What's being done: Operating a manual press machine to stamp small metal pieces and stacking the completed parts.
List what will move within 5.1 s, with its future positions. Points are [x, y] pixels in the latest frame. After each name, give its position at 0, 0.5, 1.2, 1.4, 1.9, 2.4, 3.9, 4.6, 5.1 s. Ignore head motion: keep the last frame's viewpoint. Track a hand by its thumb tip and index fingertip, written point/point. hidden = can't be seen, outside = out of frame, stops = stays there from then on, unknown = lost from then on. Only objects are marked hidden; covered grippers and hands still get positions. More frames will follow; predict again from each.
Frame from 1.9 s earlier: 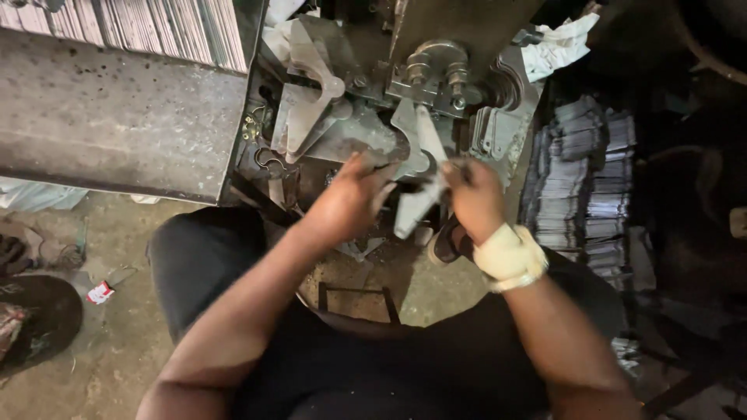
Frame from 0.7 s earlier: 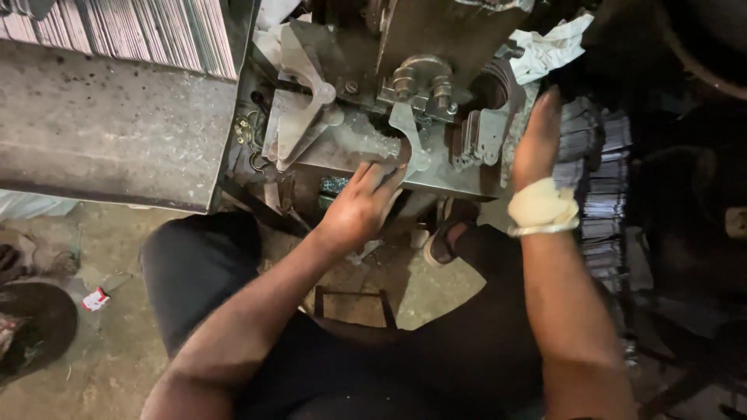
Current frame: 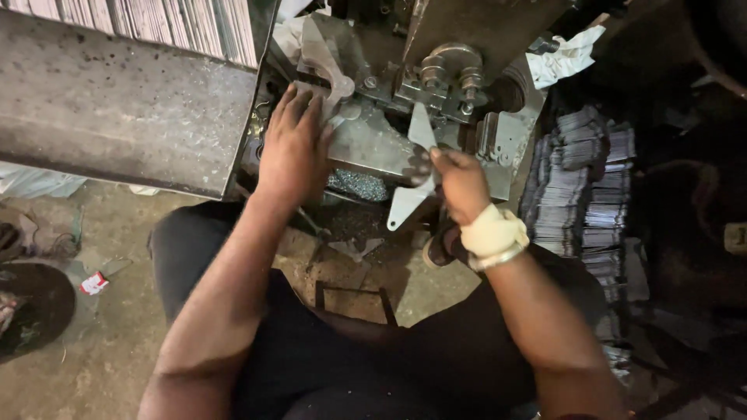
flat V-shaped metal plate: [434, 170] [430, 155] [457, 179] [561, 157] [544, 107] [544, 107] hidden hidden hidden
flat V-shaped metal plate: [341, 86] [343, 82] [424, 160] [435, 160] [434, 160] [433, 161] [500, 182] [513, 105] hidden
left hand: [334, 129]/[320, 92] [331, 118]/[326, 88] [397, 194]/[408, 167] [405, 194]/[419, 166] [405, 195]/[416, 165] [417, 197]/[428, 164] [399, 171]/[405, 160] [462, 166]/[478, 134] [502, 92]/[480, 77]
right hand: [434, 150]/[422, 156] [429, 131]/[421, 139] [462, 173]/[461, 167] [567, 153]/[563, 151] [570, 93]/[577, 91] [428, 187]/[426, 150] [506, 172]/[509, 174] [523, 118]/[512, 145] [517, 115]/[514, 145]

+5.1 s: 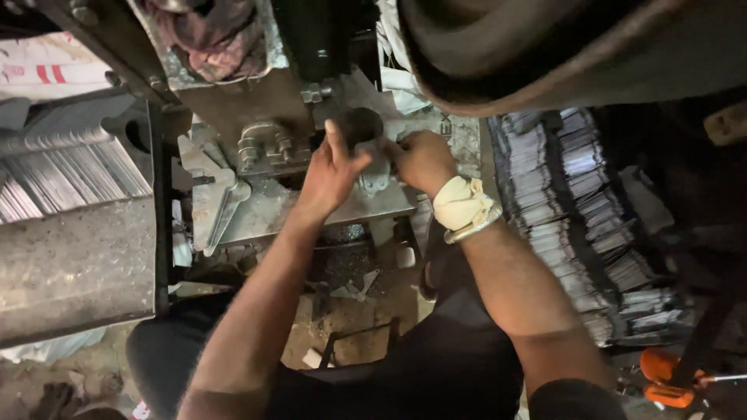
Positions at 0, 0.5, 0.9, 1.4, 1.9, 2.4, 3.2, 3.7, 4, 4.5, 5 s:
stack of V-shaped metal plates: [371, 146] [379, 141] [393, 143] [363, 155] [364, 154] [364, 124] [329, 149] [333, 153] [337, 153] [345, 150] [338, 152]
left hand: [354, 133]/[343, 123] [391, 162]/[373, 90] [349, 171]/[351, 105] [366, 170]/[385, 123] [366, 172]/[376, 115] [374, 135]/[378, 96] [329, 145]/[321, 119] [322, 134]/[326, 116] [328, 126]/[331, 117] [332, 128]/[337, 121] [324, 129]/[321, 122]
right hand: [382, 143]/[398, 166] [400, 129]/[395, 141] [410, 149]/[409, 146] [370, 153]/[372, 156] [373, 132]/[373, 144] [398, 102]/[373, 113] [352, 132]/[348, 116] [350, 145]/[344, 117] [353, 143]/[347, 115] [348, 145]/[350, 118] [348, 149]/[344, 116]

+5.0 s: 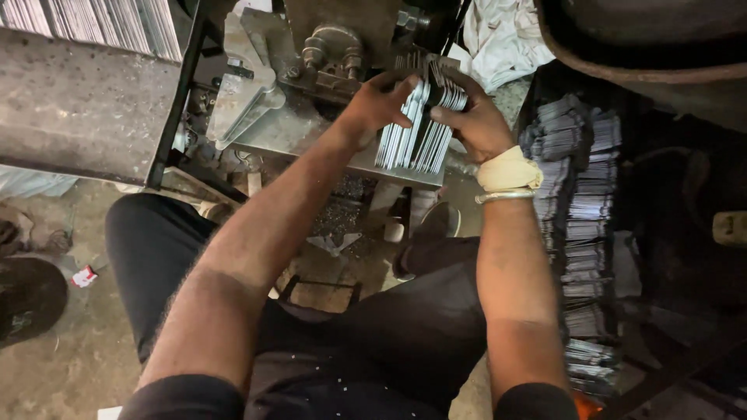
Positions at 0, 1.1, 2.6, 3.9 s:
left hand: [416, 83]/[409, 75] [422, 97]/[407, 79] [417, 103]/[410, 83] [416, 91]/[415, 79]

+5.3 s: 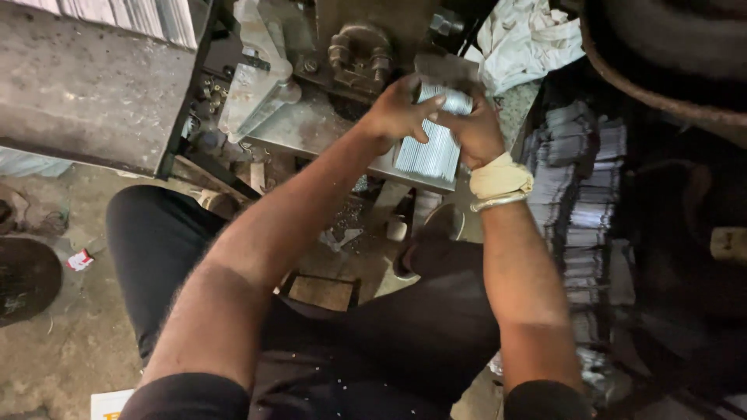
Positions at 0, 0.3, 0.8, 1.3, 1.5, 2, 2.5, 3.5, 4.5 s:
stack of V-shaped metal plates: [435, 119] [436, 119] [434, 115] [437, 114] [437, 115] [435, 115] [433, 112] [422, 134] [426, 134]
left hand: [445, 99]/[437, 86] [443, 99]/[440, 88] [437, 95]/[418, 76] [439, 92]/[433, 76] [442, 93]/[440, 77] [441, 99]/[439, 83] [436, 96]/[433, 80] [425, 114]/[430, 95] [425, 125]/[409, 97]
right hand: [435, 113]/[446, 80] [433, 116]/[452, 73] [432, 116]/[456, 75] [436, 103]/[456, 78] [430, 107]/[436, 87] [435, 112]/[438, 88] [449, 127]/[458, 79] [423, 129]/[448, 98] [418, 142]/[464, 130]

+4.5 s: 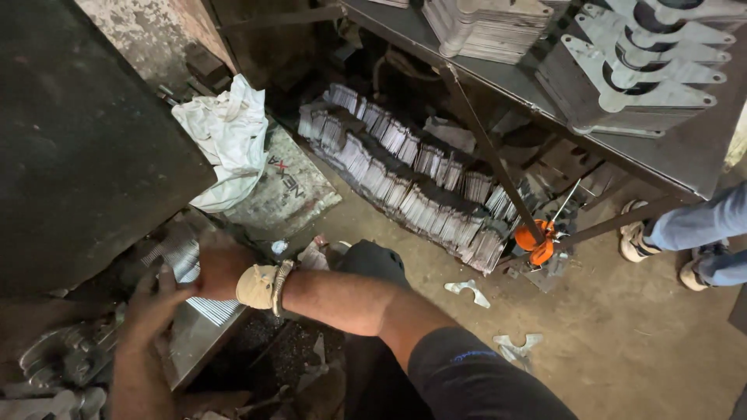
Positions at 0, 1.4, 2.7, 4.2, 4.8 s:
stack of V-shaped metal plates: [193, 271] [203, 289] [218, 295] [197, 294] [207, 285]
left hand: [181, 271]/[156, 270] [214, 257]/[175, 243] [221, 271]/[182, 237] [214, 267]/[181, 231] [189, 335]/[162, 315]
right hand: [188, 288]/[203, 235] [218, 276]/[206, 232] [439, 66]/[439, 41] [287, 229]/[271, 198] [159, 282]/[174, 257]

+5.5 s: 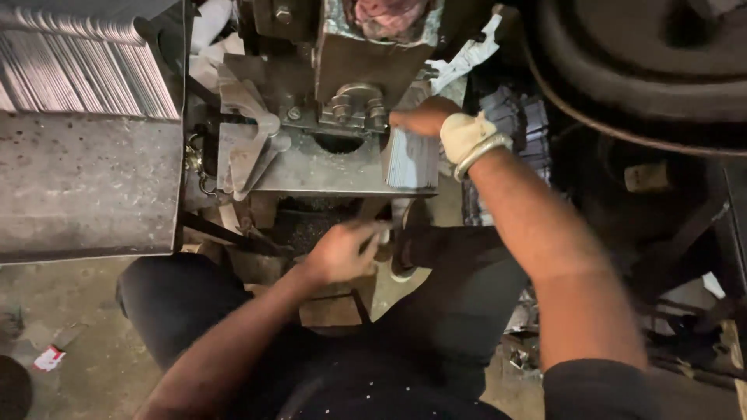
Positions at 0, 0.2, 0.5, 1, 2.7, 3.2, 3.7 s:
stack of V-shaped metal plates: [411, 142] [417, 138] [419, 140] [431, 141] [705, 195] [714, 202] hidden
left hand: [375, 237]/[382, 216] [370, 271]/[366, 265] [364, 284]/[358, 270] [371, 258]/[371, 243] unknown
right hand: [390, 122]/[422, 124] [391, 130]/[422, 114] [400, 130]/[437, 99] [417, 120]/[437, 116] [743, 187]/[713, 180] outside/[724, 169] [739, 170]/[722, 142]

